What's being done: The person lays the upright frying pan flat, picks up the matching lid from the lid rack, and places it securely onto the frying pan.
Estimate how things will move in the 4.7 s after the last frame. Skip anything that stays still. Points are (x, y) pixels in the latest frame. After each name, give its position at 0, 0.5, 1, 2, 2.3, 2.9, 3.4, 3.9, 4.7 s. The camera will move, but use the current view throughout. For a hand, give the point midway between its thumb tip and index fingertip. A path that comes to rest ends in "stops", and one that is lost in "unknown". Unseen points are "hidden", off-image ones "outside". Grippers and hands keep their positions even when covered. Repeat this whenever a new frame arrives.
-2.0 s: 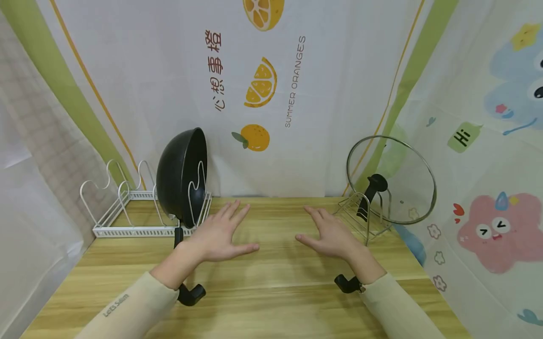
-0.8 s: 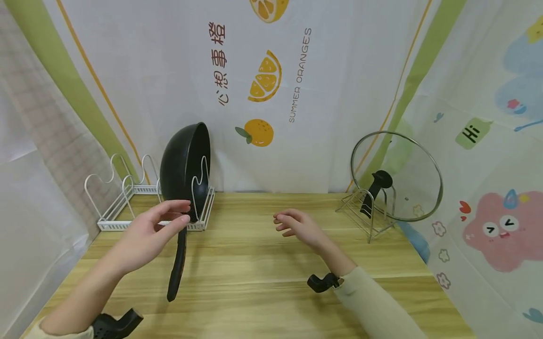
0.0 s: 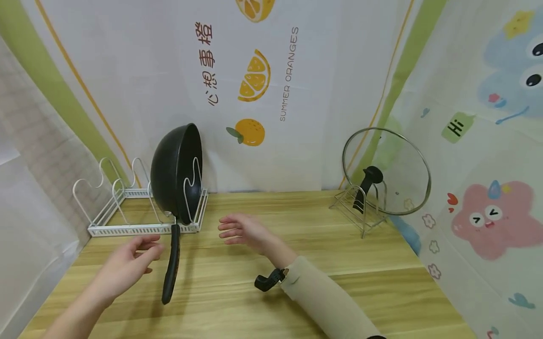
left hand: (158, 241) (172, 262) (181, 271) (181, 270) (180, 270) stops
right hand: (218, 220) (188, 219) (169, 226) (164, 226) stops

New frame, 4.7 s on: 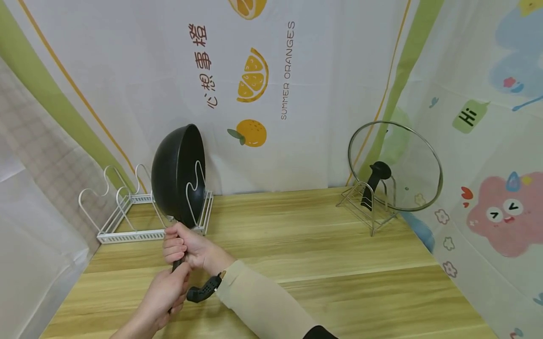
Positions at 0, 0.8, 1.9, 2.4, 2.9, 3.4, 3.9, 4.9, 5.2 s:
black frying pan with long handle: (178, 176) (177, 173) (160, 152) (155, 146) (155, 144) (151, 137) (151, 130) (179, 131) (198, 134)
left hand: (182, 277) (181, 277) (172, 276) (171, 274) (173, 274) (172, 272) (172, 270) (186, 272) (195, 273)
right hand: (168, 236) (166, 235) (154, 228) (152, 228) (153, 228) (151, 227) (151, 224) (170, 224) (183, 223)

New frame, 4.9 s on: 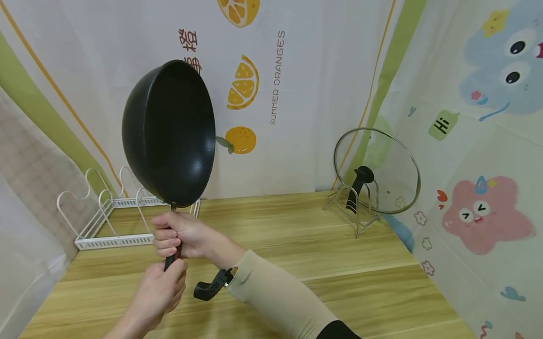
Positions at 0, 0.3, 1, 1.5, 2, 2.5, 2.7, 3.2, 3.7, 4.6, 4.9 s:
black frying pan with long handle: (169, 134) (188, 136) (226, 151) (241, 159) (251, 168) (262, 176) (267, 179) (273, 183) (275, 184) (277, 188) (275, 193)
left hand: (174, 277) (184, 277) (202, 274) (210, 273) (216, 273) (211, 272) (208, 273) (207, 277) (205, 275) (200, 276) (197, 277)
right hand: (158, 228) (172, 226) (201, 224) (216, 224) (221, 227) (225, 228) (225, 229) (227, 231) (228, 228) (226, 230) (224, 233)

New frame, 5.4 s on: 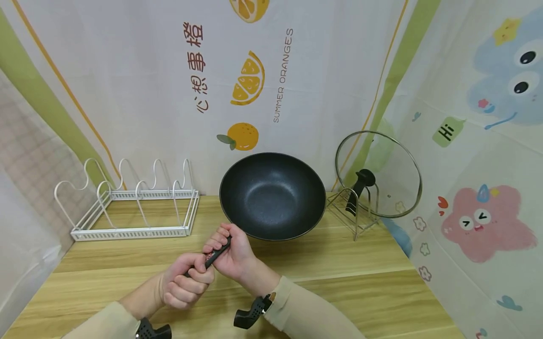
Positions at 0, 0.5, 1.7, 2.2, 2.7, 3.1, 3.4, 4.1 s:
black frying pan with long handle: (272, 196) (271, 200) (267, 207) stops

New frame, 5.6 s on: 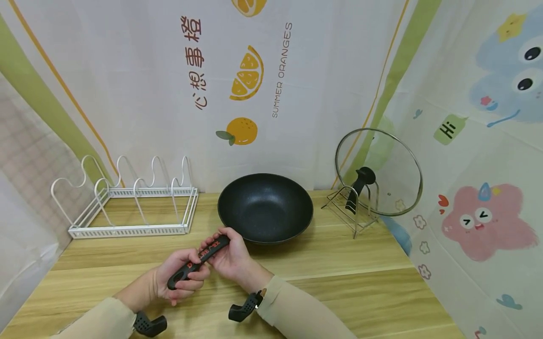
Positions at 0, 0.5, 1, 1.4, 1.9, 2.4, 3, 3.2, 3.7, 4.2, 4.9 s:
left hand: (187, 271) (201, 264) (194, 243) (196, 243) (203, 252) (203, 255) (202, 254) (202, 254) (201, 253) stops
right hand: (213, 233) (213, 237) (232, 249) (265, 252) (307, 214) (311, 199) (304, 198) stops

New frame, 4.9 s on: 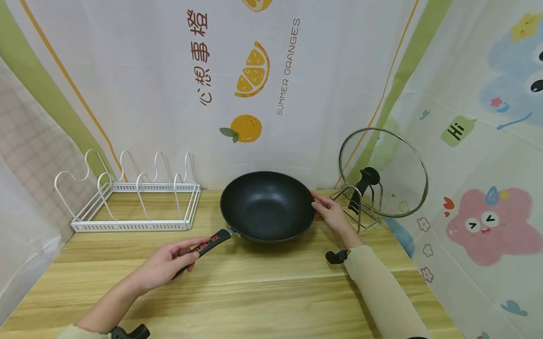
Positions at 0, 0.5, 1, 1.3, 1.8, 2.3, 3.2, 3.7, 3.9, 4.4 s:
left hand: (200, 248) (199, 247) (196, 245) (195, 244) (194, 242) (191, 240) (190, 237) (189, 235) stops

